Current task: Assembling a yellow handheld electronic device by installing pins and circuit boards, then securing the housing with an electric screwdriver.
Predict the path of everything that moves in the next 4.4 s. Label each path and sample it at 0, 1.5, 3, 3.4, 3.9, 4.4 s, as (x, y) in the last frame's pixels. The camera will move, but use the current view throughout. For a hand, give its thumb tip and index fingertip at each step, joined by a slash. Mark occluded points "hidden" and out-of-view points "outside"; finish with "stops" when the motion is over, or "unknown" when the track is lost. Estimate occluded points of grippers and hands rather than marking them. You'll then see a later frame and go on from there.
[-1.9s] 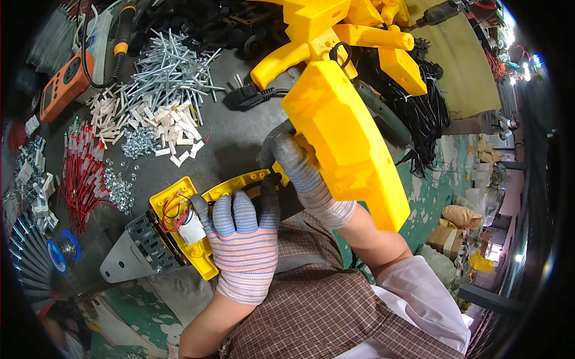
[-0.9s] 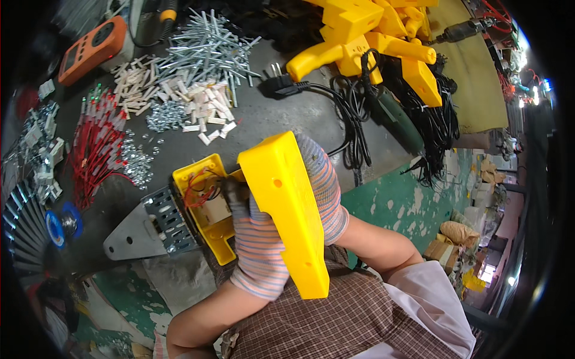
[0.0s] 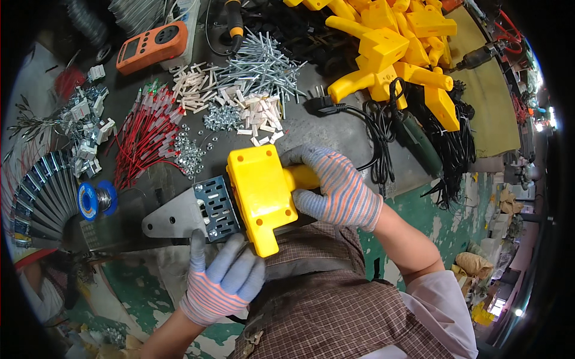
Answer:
yellow housing cover with handle: (268, 190) (263, 172) (277, 193) stops
yellow device body with metal blade: (223, 208) (219, 191) (232, 206) stops
left hand: (254, 267)/(252, 254) (270, 221)/(272, 209) (198, 132)/(197, 122) (176, 158)/(173, 146) (194, 168)/(192, 150) (207, 146)/(202, 136)
right hand: (297, 194)/(293, 160) (282, 150)/(281, 143) (280, 81)/(277, 72) (263, 139)/(249, 129) (231, 143)/(220, 129) (233, 132)/(222, 120)

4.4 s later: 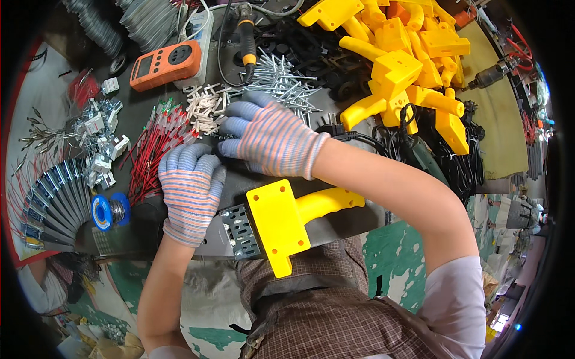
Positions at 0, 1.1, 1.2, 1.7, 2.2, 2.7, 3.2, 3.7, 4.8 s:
yellow housing cover with handle: (284, 218) (284, 218) (284, 218) (284, 218) (284, 218) (288, 220) (291, 222) (295, 223) (284, 220)
yellow device body with metal blade: (243, 231) (243, 231) (243, 231) (243, 231) hidden hidden hidden (211, 248) (238, 232)
left hand: (217, 169)/(213, 160) (258, 178)/(258, 161) (255, 168)/(254, 152) (242, 168)/(242, 148) (287, 247)/(281, 219) (291, 252)/(283, 223) (294, 256)/(285, 228) (296, 258)/(290, 228) (248, 156)/(254, 140)
right hand: (243, 156)/(233, 145) (281, 153)/(275, 143) (274, 146)/(268, 140) (316, 69)/(318, 69) outside outside outside outside (266, 130)/(268, 143)

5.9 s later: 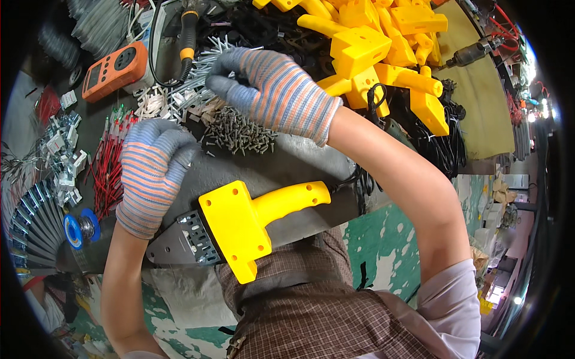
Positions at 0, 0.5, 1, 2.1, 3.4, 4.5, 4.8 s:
left hand: (189, 154)/(188, 140) (199, 157)/(201, 145) (171, 182)/(168, 171) (203, 222)/(217, 192) (206, 194)/(212, 179) (155, 203)/(147, 191) (170, 228)/(156, 213)
right hand: (216, 92)/(214, 82) (285, 150)/(276, 143) (277, 163)/(269, 154) (240, 193)/(243, 184) (249, 266)/(238, 256) (255, 170)/(245, 156) (248, 161)/(247, 152)

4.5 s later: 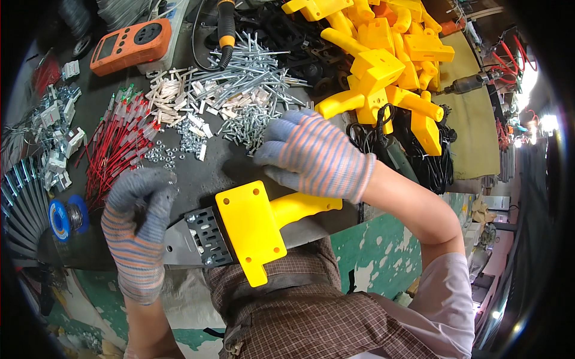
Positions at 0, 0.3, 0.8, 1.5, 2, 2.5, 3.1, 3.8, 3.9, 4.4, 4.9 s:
yellow housing cover with handle: (258, 223) (258, 223) (258, 223) (258, 223) (258, 223) (258, 223) (258, 223) (270, 233) (268, 234) (277, 228) (280, 236)
yellow device body with metal blade: (211, 237) (211, 237) (211, 237) (211, 237) (211, 237) (211, 237) (211, 237) hidden hidden hidden (238, 262)
left hand: (166, 195)/(160, 180) (177, 224)/(164, 206) (203, 240)/(188, 229) (205, 233)/(195, 224) (194, 224)/(185, 217) (198, 222)/(188, 215) (199, 217)/(194, 209) (312, 200)/(327, 188) (309, 203)/(324, 187) (309, 198)/(312, 188) (321, 192)/(317, 187)
right hand: (273, 171)/(265, 156) (262, 162)/(263, 153) (277, 183)/(272, 173) (272, 159)/(266, 149) (273, 178)/(272, 163) (284, 258)/(277, 242) (274, 156)/(272, 147) (316, 220)/(327, 203) (315, 221)/(325, 205) (323, 217)/(334, 202) (325, 210)/(336, 191)

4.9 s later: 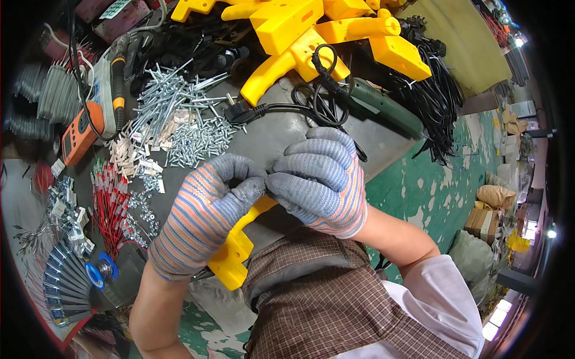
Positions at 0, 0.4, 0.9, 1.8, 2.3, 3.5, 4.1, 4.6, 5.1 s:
yellow housing cover with handle: (237, 241) (250, 212) (253, 214) (221, 226) stops
yellow device body with metal blade: (201, 273) (173, 253) (172, 259) (187, 263) (187, 263) (187, 263) (187, 263) hidden hidden
long silver bolt: hidden hidden hidden hidden (206, 185) (191, 191) (210, 202) hidden hidden
left hand: (259, 186)/(260, 179) (264, 219)/(251, 179) (262, 219)/(250, 181) (177, 144)/(169, 140) (238, 211)/(223, 196) (171, 177)/(164, 164) (205, 183)/(209, 170) (222, 199)/(223, 177) (223, 189)/(219, 177)
right hand: (278, 200)/(275, 179) (281, 194)/(282, 177) (282, 208)/(275, 182) (219, 90)/(217, 81) (222, 193)/(216, 177) (295, 228)/(291, 220) (263, 238)/(256, 228) (246, 230)/(240, 217) (237, 229)/(235, 219)

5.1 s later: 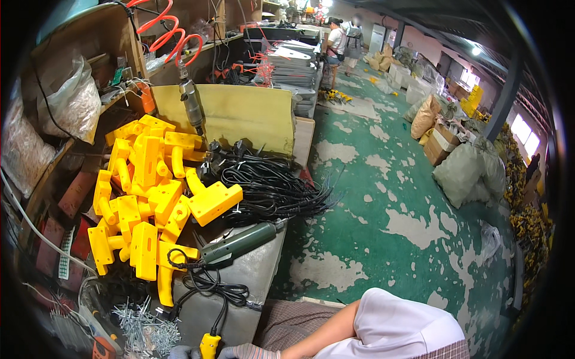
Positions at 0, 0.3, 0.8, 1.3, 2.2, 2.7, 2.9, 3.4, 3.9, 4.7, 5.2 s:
yellow housing cover with handle: (209, 348) (209, 348) (209, 348) outside outside outside outside outside outside outside outside
dark green electric screwdriver: (239, 244) (239, 244) (239, 244) (236, 242) (213, 242) (258, 258) (217, 300) (184, 292) (251, 270) (198, 319) outside
left hand: (195, 353)/(190, 348) (192, 351)/(187, 349) (220, 356)/(202, 343) (228, 347)/(204, 335) (227, 343)/(204, 330) (227, 344)/(208, 336) (227, 346)/(206, 338) (220, 341)/(207, 335) (231, 341)/(212, 333) outside/(187, 358) outside/(223, 357)
right hand: outside outside (236, 313)/(224, 304) (235, 257)/(220, 249) (212, 320)/(194, 294) (231, 299)/(215, 302) (230, 338)/(189, 330) (192, 345)/(186, 329) (216, 307)/(229, 308) outside/(171, 323) outside/(143, 346)

